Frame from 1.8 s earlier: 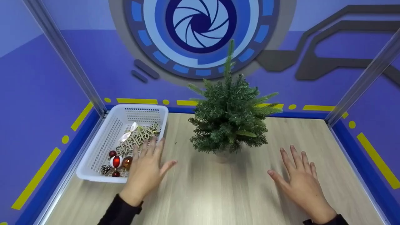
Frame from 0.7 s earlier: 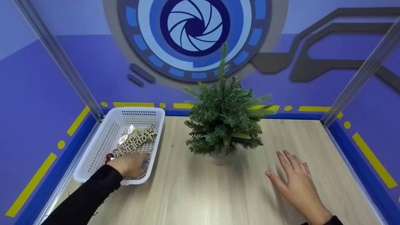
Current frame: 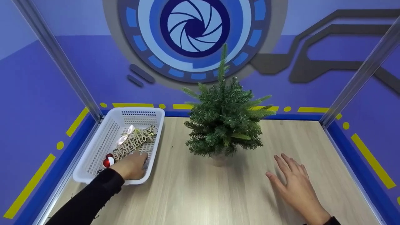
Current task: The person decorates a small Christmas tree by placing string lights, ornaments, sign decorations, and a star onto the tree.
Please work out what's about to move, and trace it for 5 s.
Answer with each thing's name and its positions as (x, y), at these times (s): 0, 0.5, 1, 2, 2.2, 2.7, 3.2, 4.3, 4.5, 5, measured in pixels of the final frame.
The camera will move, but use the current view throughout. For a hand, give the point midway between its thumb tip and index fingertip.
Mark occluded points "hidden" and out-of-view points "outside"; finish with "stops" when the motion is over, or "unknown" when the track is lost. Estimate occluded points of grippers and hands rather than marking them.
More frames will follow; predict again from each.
clear string lights with battery box: (145, 164) (143, 142) (160, 142) (219, 179) (222, 178) (231, 175) (235, 178) (246, 185) (245, 183) (247, 186)
left hand: (147, 167) (149, 143) (163, 143) (223, 181) (227, 179) (234, 177) (234, 188) (236, 185) (240, 186) (239, 190)
right hand: (273, 166) (271, 167) (260, 175) (223, 179) (223, 178) (229, 178) (242, 177) (248, 184) (248, 182) (256, 184)

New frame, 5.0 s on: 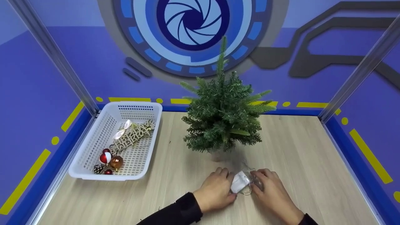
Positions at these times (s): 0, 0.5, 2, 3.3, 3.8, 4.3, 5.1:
clear string lights with battery box: (245, 181) (246, 179) (251, 182) (243, 179) (249, 184) (258, 181) (250, 176)
left hand: (237, 186) (231, 179) (218, 186) (212, 175) (205, 172) (195, 169) (211, 175)
right hand: (254, 179) (265, 180) (239, 187) (250, 177) (260, 178) (285, 176) (241, 182)

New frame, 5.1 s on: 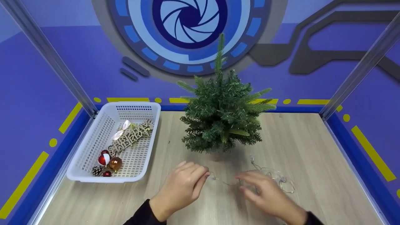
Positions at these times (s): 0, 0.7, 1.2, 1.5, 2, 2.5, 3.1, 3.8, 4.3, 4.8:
clear string lights with battery box: (250, 176) (231, 174) (254, 171) (256, 166) (255, 152) (256, 147) (258, 147) (266, 137) (269, 133) (267, 122)
left hand: (210, 176) (189, 168) (179, 169) (174, 155) (178, 136) (183, 133) (189, 127) (193, 126) (192, 129) (191, 130)
right hand: (241, 182) (256, 182) (288, 179) (295, 175) (294, 166) (294, 158) (288, 158) (296, 147) (299, 139) (284, 122)

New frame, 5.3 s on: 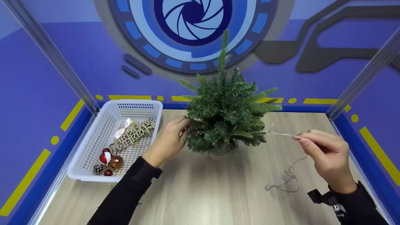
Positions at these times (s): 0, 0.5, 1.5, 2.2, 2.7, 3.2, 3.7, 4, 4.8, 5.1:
clear string lights with battery box: (273, 133) (271, 141) (272, 152) (273, 155) (278, 158) (282, 159) (283, 165) (287, 167) (286, 164) (286, 168)
left hand: (193, 130) (192, 129) (189, 134) (190, 136) (176, 153) (239, 189) (274, 169) (285, 150) (287, 140) (287, 140)
right hand: (300, 142) (297, 148) (272, 131) (274, 136) (285, 136) (292, 134) (294, 139) (298, 142) (301, 146) (285, 160)

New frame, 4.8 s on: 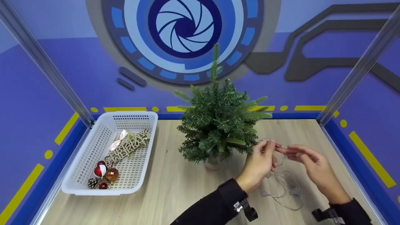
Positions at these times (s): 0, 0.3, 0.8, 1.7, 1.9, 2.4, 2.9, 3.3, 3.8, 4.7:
clear string lights with battery box: (280, 170) (280, 174) (294, 176) (299, 153) (304, 156) (299, 164) (294, 164) (289, 161) (286, 159) (274, 145)
left hand: (279, 146) (280, 146) (277, 145) (302, 192) (290, 192) (258, 184) (231, 185) (226, 184) (220, 178) (204, 154)
right hand: (294, 151) (279, 166) (311, 180) (309, 144) (317, 139) (323, 134) (315, 135) (311, 141) (309, 147) (310, 145)

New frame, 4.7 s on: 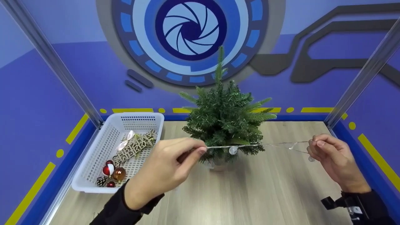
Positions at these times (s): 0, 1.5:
clear string lights with battery box: (278, 146) (274, 87)
left hand: (209, 153) (198, 67)
right hand: (316, 147) (318, 108)

